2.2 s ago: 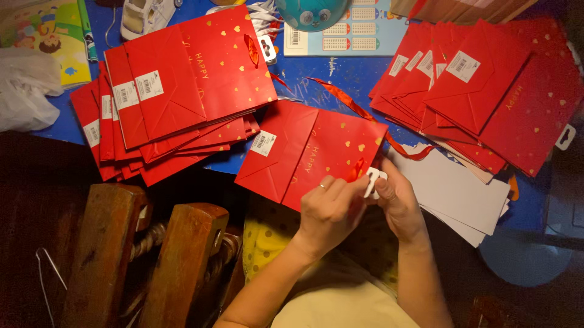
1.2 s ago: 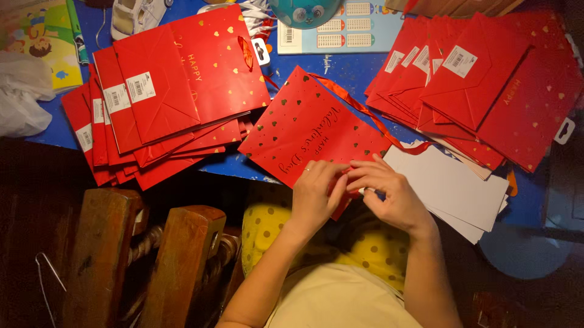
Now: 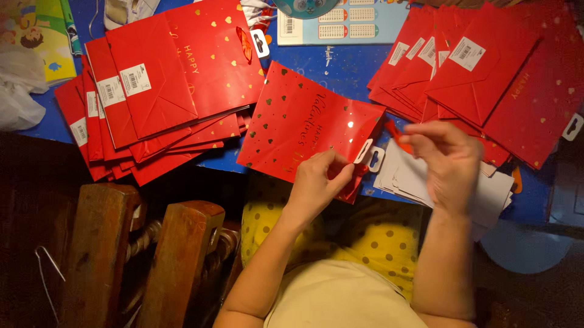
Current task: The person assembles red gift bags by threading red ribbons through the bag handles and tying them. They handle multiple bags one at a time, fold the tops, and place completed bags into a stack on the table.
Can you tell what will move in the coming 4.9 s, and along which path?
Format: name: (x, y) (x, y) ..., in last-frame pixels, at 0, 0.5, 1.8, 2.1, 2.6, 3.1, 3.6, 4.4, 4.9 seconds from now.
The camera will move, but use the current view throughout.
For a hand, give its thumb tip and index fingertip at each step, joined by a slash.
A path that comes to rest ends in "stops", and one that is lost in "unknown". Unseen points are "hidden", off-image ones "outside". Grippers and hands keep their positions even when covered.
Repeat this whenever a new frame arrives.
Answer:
red Valentine's gift bag: (310, 130) (309, 132) (309, 132) (309, 131) (309, 131) (307, 132) (304, 134) (310, 142) (310, 144)
red satin ribbon: (401, 141) (438, 187) (440, 194) (331, 158) (324, 155) (354, 162) (351, 165) (347, 169) (351, 165)
left hand: (350, 167)/(343, 167) (338, 163)/(336, 163) (330, 158)/(332, 157) (287, 141)/(291, 139) (276, 130)/(277, 126) (344, 139)/(344, 134) (345, 139)/(344, 136) (334, 137)/(342, 127) (341, 154)/(343, 122)
right hand: (415, 131)/(415, 127) (357, 172)/(360, 171) (349, 167)/(355, 159) (351, 170)/(354, 159) (351, 173)/(356, 160) (354, 173)/(366, 138) (353, 174)/(362, 141) (363, 151)/(366, 143) (376, 150)/(379, 149)

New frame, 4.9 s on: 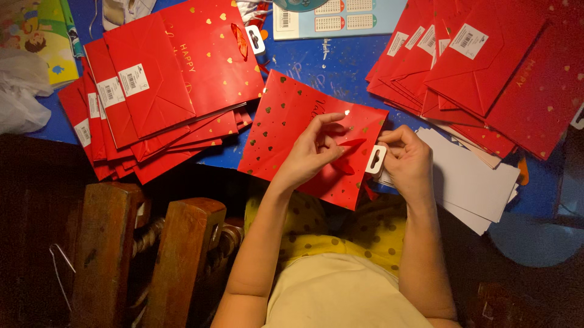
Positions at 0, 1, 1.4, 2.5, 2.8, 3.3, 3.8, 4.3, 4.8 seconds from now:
red Valentine's gift bag: (310, 138) (311, 137) (315, 135) (332, 146) (327, 150) (316, 153) (331, 144) (342, 135) (337, 141)
red satin ribbon: (343, 159) (360, 155) (349, 166) (346, 179) (338, 165) hidden hidden hidden hidden
left hand: (341, 149)/(343, 115) (365, 174)/(356, 140) (349, 168)/(351, 151) (344, 199)/(352, 183) (327, 192)/(331, 169) (295, 184)/(300, 157) (263, 192)/(259, 178) (344, 158)/(343, 147) (398, 166)/(369, 144)
right hand: (378, 143)/(381, 142) (420, 130)/(422, 126) (366, 190)/(367, 172) (367, 199)/(365, 192) (363, 206)/(363, 202) (353, 180)/(385, 155) (411, 159)/(416, 155) (401, 156)/(400, 147) (391, 183)/(395, 161)

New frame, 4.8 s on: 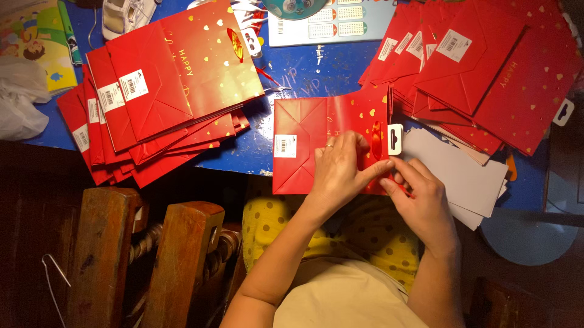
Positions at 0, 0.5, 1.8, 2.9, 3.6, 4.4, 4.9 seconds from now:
left hand: (392, 166)/(364, 145) (380, 170)/(360, 163) (364, 173)/(353, 174) (354, 165)/(348, 162) (342, 140)/(329, 106) (347, 134)/(334, 102) (352, 137)/(337, 100)
right hand: (386, 183)/(389, 161) (397, 192)/(394, 172) (375, 171)/(380, 166) (400, 161)/(397, 146) (329, 116)/(325, 100) outside (318, 47)/(315, 49)

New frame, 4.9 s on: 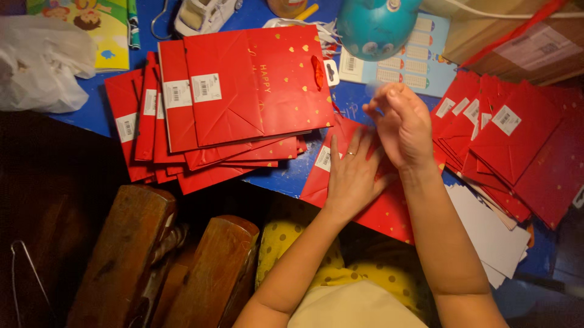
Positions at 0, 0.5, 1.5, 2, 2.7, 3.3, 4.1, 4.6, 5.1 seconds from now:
left hand: (391, 179)/(384, 141) (339, 176)/(338, 152) (343, 187)/(356, 168) (350, 189)/(362, 163) (352, 190)/(360, 165) (367, 193)/(363, 165) (369, 195)/(367, 166) stops
right hand: (393, 94)/(388, 94) (387, 189)/(384, 179) (370, 176)/(375, 179) (368, 175)/(374, 179) (379, 175)/(383, 160) (380, 179)/(382, 159) (384, 178)/(385, 160) (383, 178)/(384, 162) (382, 178)/(381, 165)

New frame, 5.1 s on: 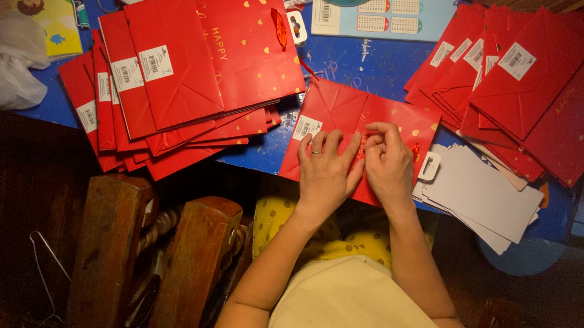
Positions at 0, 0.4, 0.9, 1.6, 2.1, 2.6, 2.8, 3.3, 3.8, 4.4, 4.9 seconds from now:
red Valentine's gift bag: (360, 146) (360, 146) (359, 146) (359, 146) (386, 160) (224, 77) stops
red Valentine's gift bag: (543, 104) (543, 104) (543, 104) (543, 104) (543, 104) (543, 104) (543, 104) (543, 104) (543, 104) (528, 92) (523, 86)
left hand: (361, 162)/(356, 135) (362, 162)/(356, 132) (360, 159)/(359, 142) (354, 201)/(356, 166) (361, 227)/(382, 244) (302, 205)/(272, 213) (304, 181)/(305, 170) (364, 176)/(371, 156) (405, 182)/(423, 165) (525, 174)/(534, 132) (487, 150)/(495, 138)
right hand: (374, 143)/(371, 129) (374, 144)/(370, 130) (373, 144)/(370, 131) (362, 185)/(366, 159) (464, 205)/(447, 170) (301, 120)/(268, 90) (297, 152)/(285, 120) (382, 163)/(385, 139) (537, 174)/outside (534, 182)/(557, 171) (510, 174)/(530, 159)

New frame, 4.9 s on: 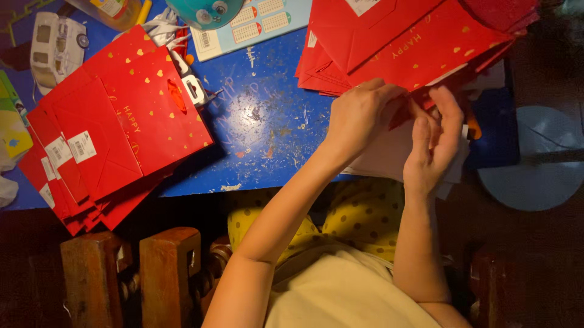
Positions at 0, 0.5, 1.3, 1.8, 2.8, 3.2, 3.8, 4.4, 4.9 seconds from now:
red Valentine's gift bag: (401, 32) (304, 109) (279, 128) (302, 141) (265, 132) stops
white cardboard insert: (383, 157) (383, 157) (383, 157) (383, 157) (383, 157) (383, 157) (394, 140) (392, 140) (449, 143)
left hand: (399, 102)/(402, 89) (301, 176)/(308, 162) (296, 183)/(292, 177) (297, 204)/(296, 194) (246, 178)/(236, 171) (245, 160)/(233, 158) (242, 165)/(230, 162) (248, 165)/(238, 161) (232, 148)/(220, 144)
right hand: (421, 119)/(437, 96) (343, 161)/(343, 152) (318, 191)/(314, 181) (298, 152)/(297, 145) (311, 193)/(313, 188) (400, 148)/(414, 128) (394, 162)/(406, 110) (391, 148)/(413, 98) (467, 168)/(474, 136)

